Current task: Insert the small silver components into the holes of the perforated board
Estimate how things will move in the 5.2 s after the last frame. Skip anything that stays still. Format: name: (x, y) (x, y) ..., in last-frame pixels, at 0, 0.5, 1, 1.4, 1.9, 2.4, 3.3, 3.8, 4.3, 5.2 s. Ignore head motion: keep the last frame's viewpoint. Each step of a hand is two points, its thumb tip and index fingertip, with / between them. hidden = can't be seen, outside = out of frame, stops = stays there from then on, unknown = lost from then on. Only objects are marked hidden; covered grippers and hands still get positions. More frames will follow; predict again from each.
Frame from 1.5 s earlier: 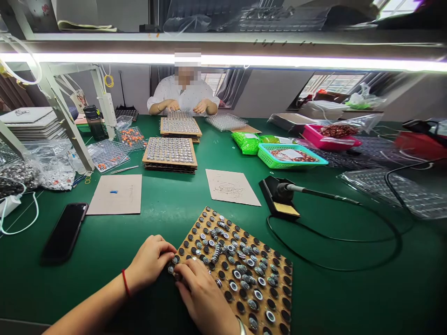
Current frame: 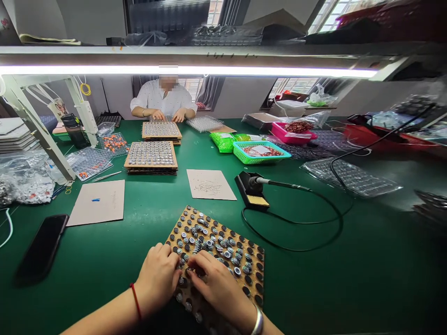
small round silver component: hidden hidden (179, 263) (186, 264) (166, 246) (166, 247) hidden hidden hidden hidden
left hand: (176, 269)/(177, 268) (174, 267)/(180, 268) (165, 269)/(166, 274) (183, 270)/(186, 258) (163, 251)/(164, 250) (160, 248)/(164, 249) (171, 261)/(172, 261) (172, 240)/(175, 239) (168, 240)/(177, 236) (167, 244)/(172, 241)
right hand: (192, 270)/(188, 272) (190, 270)/(184, 271) (190, 269)/(185, 266) (188, 266)/(183, 260) (169, 246)/(166, 247) (173, 240)/(167, 244) (173, 237)/(171, 239) (185, 239)/(181, 243) (184, 246)/(177, 246) (178, 259)/(178, 259)

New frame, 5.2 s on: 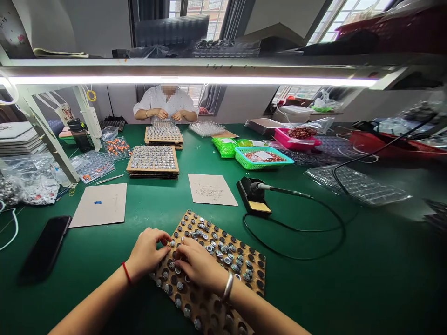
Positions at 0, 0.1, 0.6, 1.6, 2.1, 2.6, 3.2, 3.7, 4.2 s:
left hand: (167, 247)/(172, 244) (166, 250)/(170, 248) (168, 263)/(173, 268) (171, 265)/(172, 270) (169, 266)/(171, 265) (175, 268)/(177, 270) (177, 271)/(176, 274) (184, 276)/(189, 276) (195, 279)/(192, 272)
right hand: (178, 263)/(178, 263) (179, 262)/(177, 262) (176, 256)/(173, 261) (180, 270)/(177, 272) (176, 265)/(174, 267) (194, 282)/(189, 276) (192, 273)/(188, 281) (199, 277)/(193, 278) (195, 280)/(188, 277)

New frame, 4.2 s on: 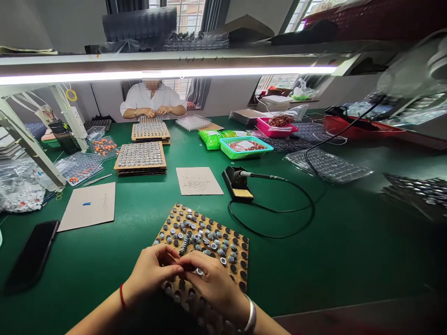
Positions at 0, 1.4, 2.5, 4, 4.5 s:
perforated wooden board: (200, 259) (200, 259) (200, 259) (190, 261) (181, 254)
left hand: (183, 268)/(181, 263) (155, 276)/(161, 270) (151, 277)/(155, 266) (139, 257)/(132, 249) (169, 199)/(167, 197)
right hand: (183, 270)/(176, 268) (188, 286)/(178, 284) (179, 279)/(171, 284) (232, 243)/(228, 249) unknown

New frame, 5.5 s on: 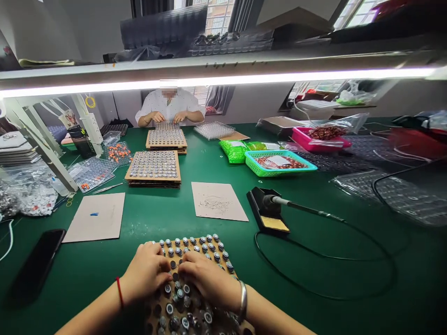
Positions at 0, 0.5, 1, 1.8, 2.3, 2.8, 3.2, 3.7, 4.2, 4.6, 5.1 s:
small round silver component: hidden hidden hidden (156, 281) (156, 281) (168, 284) (174, 290) hidden hidden hidden hidden
left hand: (170, 276)/(168, 275) (164, 277)/(167, 278) (164, 280)/(167, 281) (153, 280)/(155, 281) (155, 285)/(156, 284) (169, 290)/(163, 282) (179, 296)/(167, 288) (146, 284)/(152, 285) (146, 282)/(152, 278) (145, 284)/(151, 278) (143, 288)/(149, 281)
right hand: (188, 277)/(182, 283) (178, 266)/(174, 273) (178, 262)/(172, 265) (172, 265)/(170, 265) (177, 264)/(170, 265) (170, 290)/(167, 286) (179, 296)/(170, 292) (185, 262)/(181, 264) (183, 265)/(177, 263) (160, 284)/(158, 292) (163, 279)/(156, 286)

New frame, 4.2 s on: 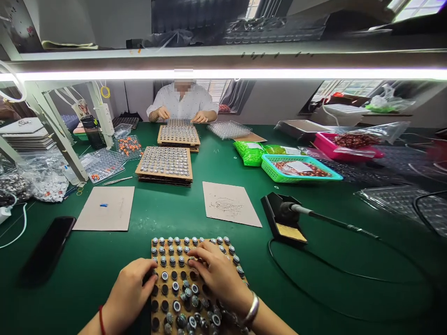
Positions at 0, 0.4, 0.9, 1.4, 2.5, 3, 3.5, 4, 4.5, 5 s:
left hand: (153, 275)/(160, 272) (152, 276)/(158, 272) (150, 281)/(156, 274) (151, 280)/(155, 273) (171, 280)/(173, 284) (171, 273)/(171, 281) (169, 275)/(168, 271) (172, 278)/(172, 275) (180, 295)/(179, 292) (174, 295)/(180, 294)
right hand: (191, 262)/(185, 260) (167, 278)/(164, 285) (170, 273)/(163, 280) (171, 273)/(162, 275) (194, 282)/(186, 284) (188, 272)/(181, 273) (189, 271)/(180, 271) (187, 283)/(181, 289) (199, 271)/(192, 274) (199, 260)/(191, 266)

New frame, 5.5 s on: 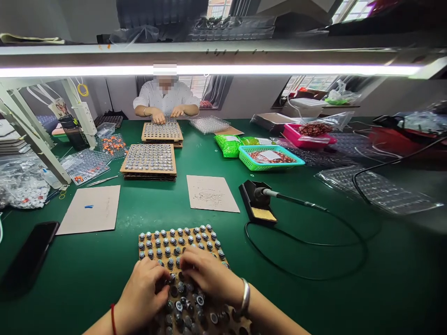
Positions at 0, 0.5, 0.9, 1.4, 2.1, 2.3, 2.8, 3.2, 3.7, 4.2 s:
small round silver component: (172, 277) (172, 277) (171, 277) (166, 274) (180, 287) (182, 291) (175, 281) (172, 280) stops
left hand: (162, 286)/(168, 286) (162, 285)/(168, 287) (162, 285)/(167, 287) (165, 279)/(169, 275) (181, 294)/(182, 282) (184, 298)/(184, 290) (179, 284)/(173, 280) (174, 283)/(169, 280) stops
right hand: (189, 266)/(183, 271) (199, 257)/(188, 257) (189, 260)/(179, 262) (175, 274)/(170, 274) (185, 289)/(173, 277) (187, 295)/(174, 287) (188, 251)/(181, 246) (188, 249)/(182, 253) (190, 243)/(184, 245) (187, 248)/(180, 249)

